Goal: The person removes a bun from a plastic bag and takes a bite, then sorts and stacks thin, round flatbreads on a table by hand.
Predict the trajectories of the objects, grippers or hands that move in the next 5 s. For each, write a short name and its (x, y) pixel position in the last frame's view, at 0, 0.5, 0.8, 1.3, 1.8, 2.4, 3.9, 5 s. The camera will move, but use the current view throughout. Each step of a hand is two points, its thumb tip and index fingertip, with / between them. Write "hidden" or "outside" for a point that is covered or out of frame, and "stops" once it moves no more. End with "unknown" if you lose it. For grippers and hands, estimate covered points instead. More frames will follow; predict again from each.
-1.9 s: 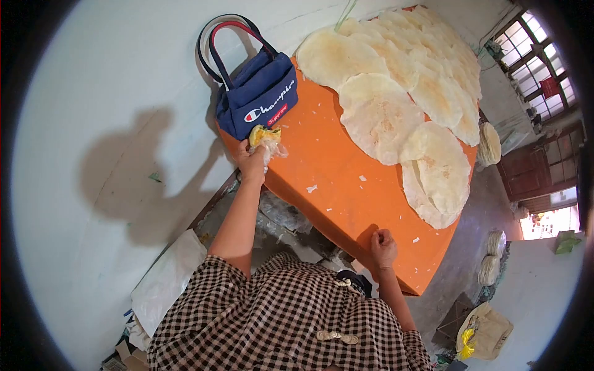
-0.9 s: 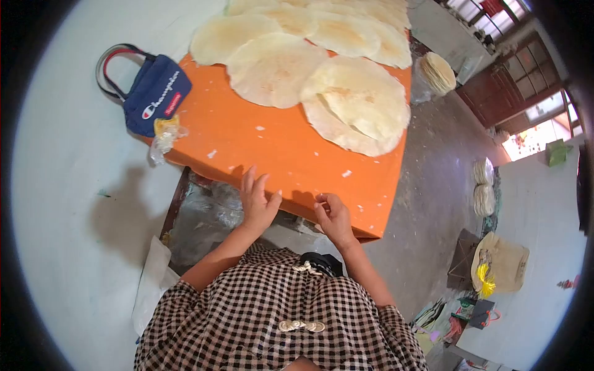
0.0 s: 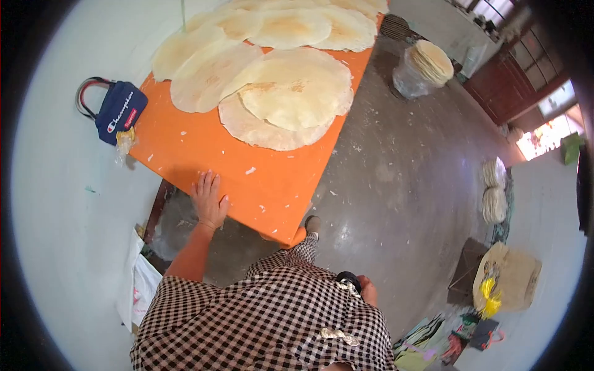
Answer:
thin round flatbread: (277, 109) (277, 109) (275, 111) (286, 107) (228, 84) (260, 141) (275, 155) (275, 155)
thin round flatbread: (295, 88) (295, 88) (295, 88) (296, 87) (317, 40) (342, 42) (217, 141) (217, 141)
thin round flatbread: (216, 76) (216, 76) (216, 76) (216, 76) (216, 76) (216, 76) (208, 51) (250, 111)
left hand: (225, 197)/(216, 177) (271, 151)/(257, 147) (269, 124)/(267, 129) (286, 115)/(288, 115) (194, 46)/(186, 55) (313, 142)/(291, 137) (286, 161)/(262, 165) (282, 161)/(262, 165)
right hand: (356, 281)/(356, 280) (392, 194)/(393, 188) (381, 139)/(380, 132) (327, 108)/(315, 92) (357, 14)/(346, 9) outside (194, 8)/(187, 10) (298, 80)/(283, 77)

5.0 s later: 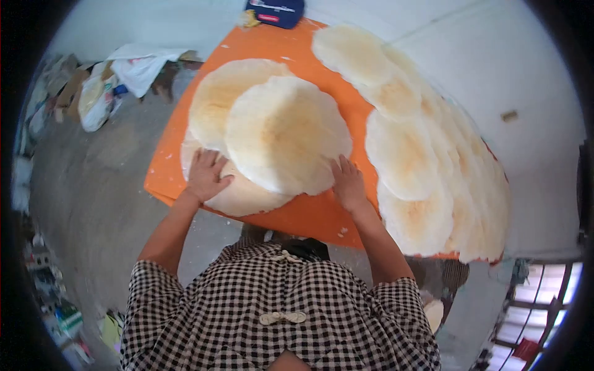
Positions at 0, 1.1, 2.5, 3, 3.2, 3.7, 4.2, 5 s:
thin round flatbread: (401, 154) (392, 155) (435, 180) (362, 56) (243, 95) (233, 132) (215, 135) (215, 135)
thin round flatbread: (351, 54) (351, 54) (351, 54) (351, 54) (351, 54) (351, 54) (351, 54) (384, 67)
left hand: (230, 178)/(224, 158) (360, 187)/(356, 183) (213, 117)/(216, 119) (208, 133)/(198, 132) (175, 151)/(207, 140) (210, 174)/(213, 169) (247, 217)/(257, 220) (287, 158)/(310, 164)
right hand: (336, 180)/(333, 162) (403, 185)/(402, 182) (479, 172)/(478, 167) (372, 73)/(361, 49) (277, 146)/(266, 135) (286, 150)/(278, 140) (376, 97)/(372, 96) (415, 91)/(413, 90)

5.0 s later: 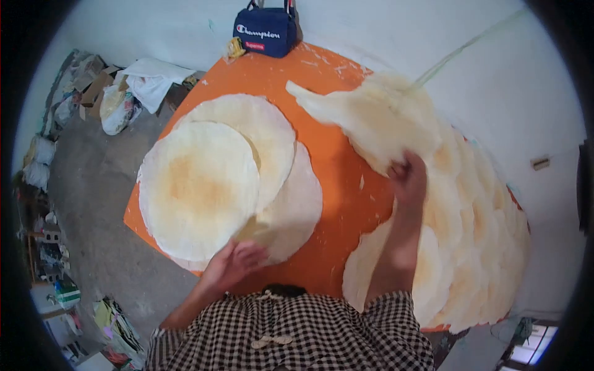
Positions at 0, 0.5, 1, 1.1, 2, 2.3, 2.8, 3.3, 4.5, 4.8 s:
thin round flatbread: hidden hidden hidden (333, 241) (245, 205) (241, 205) (238, 213) stops
thin round flatbread: (371, 121) (359, 234) (349, 236) (350, 238) (375, 219) (405, 204) (256, 153) (253, 158) stops
thin round flatbread: hidden (381, 127) (381, 127) (381, 127) (381, 127) (381, 127) (381, 127) (381, 127) (300, 217) (303, 213)
left hand: (230, 237)/(257, 243) (318, 244)/(323, 234) (301, 216)/(312, 220) (305, 221)/(314, 223) (181, 192)/(192, 191) (179, 189)/(185, 191) (171, 225)/(168, 218) (190, 244)/(189, 239) (243, 237)/(253, 223) (255, 228)/(259, 220)
right hand: (408, 157)/(407, 155) (369, 260)/(385, 247) (306, 257)/(323, 241) (313, 249)/(327, 237) (428, 235)/(426, 231) (455, 191)/(453, 197) (229, 207)/(225, 189) (370, 167)/(378, 157) (252, 255)/(260, 226) (264, 238)/(268, 223)

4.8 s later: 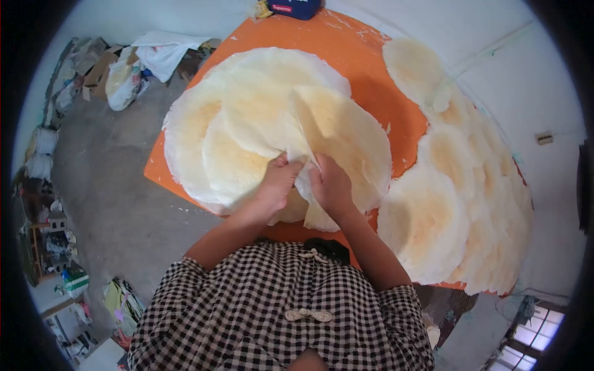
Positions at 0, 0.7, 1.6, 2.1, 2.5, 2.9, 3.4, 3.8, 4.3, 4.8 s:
thin round flatbread: (329, 160) (268, 101) (283, 103) (283, 103) (283, 103) (283, 103) (283, 103) (283, 103) hidden hidden
thin round flatbread: (341, 155) (445, 166) (230, 132) (222, 134) stops
thin round flatbread: hidden hidden hidden hidden hidden (412, 223) (402, 221) (412, 217) (312, 134) (283, 161)
thin round flatbread: (422, 224) (422, 224) (422, 224) (422, 224) (420, 226) (426, 228) (442, 231) (461, 237) (462, 243) (457, 210)
left hand: (305, 159)/(307, 153) (210, 110)/(215, 107) (232, 223)/(238, 220) (299, 233)/(302, 229) (374, 241)/(373, 239) (387, 241)/(389, 239) (373, 231)/(375, 224) (399, 201)/(397, 202) (259, 179)/(259, 166) (285, 225)/(291, 232)
right hand: (313, 169)/(316, 155) (485, 178)/(482, 175) (257, 173)/(245, 163) (341, 184)/(347, 160) (387, 261)/(402, 243) (396, 255)/(405, 240) (438, 238)/(433, 233) (484, 252)/(479, 242) (503, 250)/(502, 241) (504, 175)/(500, 165)

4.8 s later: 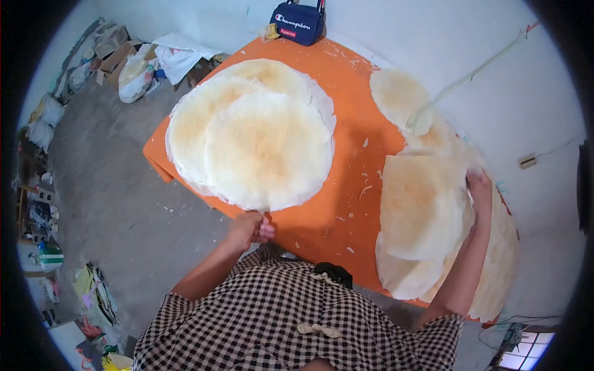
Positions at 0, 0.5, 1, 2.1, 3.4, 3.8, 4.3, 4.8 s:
thin round flatbread: (424, 206) (283, 75) (287, 113) (321, 134) stops
thin round flatbread: hidden hidden hidden hidden (357, 128) (256, 98) (265, 95) (265, 95)
thin round flatbread: (421, 184) (421, 184) (421, 184) (419, 202) (448, 179) (443, 195) (398, 85) (218, 124)
left hand: (262, 211)/(267, 219) (287, 233)/(286, 227) (288, 237)/(290, 228) (370, 222)/(364, 213) (316, 89)/(315, 89) (234, 116)/(235, 118) (237, 153)/(241, 155) (247, 217)/(253, 217)
right hand: (470, 171)/(465, 164) (313, 120)/(302, 114) (340, 136)/(336, 120) (411, 203)/(410, 201) (485, 209)/(483, 205) (475, 208)/(474, 203) (387, 76)/(386, 53) (244, 161)/(236, 150)

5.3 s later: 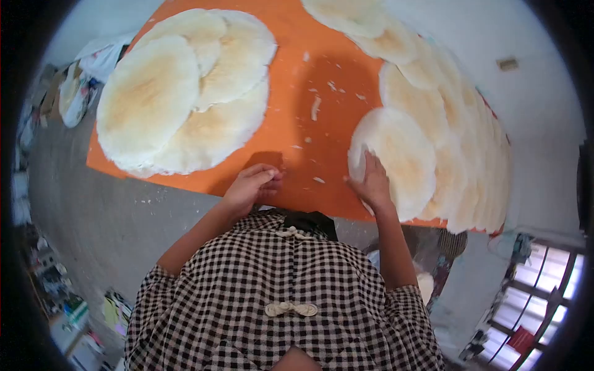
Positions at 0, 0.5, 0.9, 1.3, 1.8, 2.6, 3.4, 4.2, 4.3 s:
thin round flatbread: hidden hidden hidden hidden (349, 135) (335, 142) (303, 124) (185, 99) (185, 99)
thin round flatbread: (394, 162) (404, 165) (404, 157) (375, 151) (367, 134) (366, 132) (424, 118) (411, 121) (411, 118)
left hand: (272, 170)/(277, 171) (363, 174)/(361, 176) (368, 135)/(369, 135) (335, 162)/(334, 156) (307, 117)/(312, 121) (327, 165)/(326, 166) (252, 137)/(247, 137) (154, 53)/(148, 34) (179, 85)/(171, 59)
right hand: (348, 178)/(366, 150) (385, 192)/(388, 184) (382, 167)/(374, 172) (369, 141)/(364, 135) (364, 198)/(373, 171) (365, 167)/(367, 167) (475, 151)/(474, 154) (443, 154)/(440, 150) (448, 148)/(444, 146)

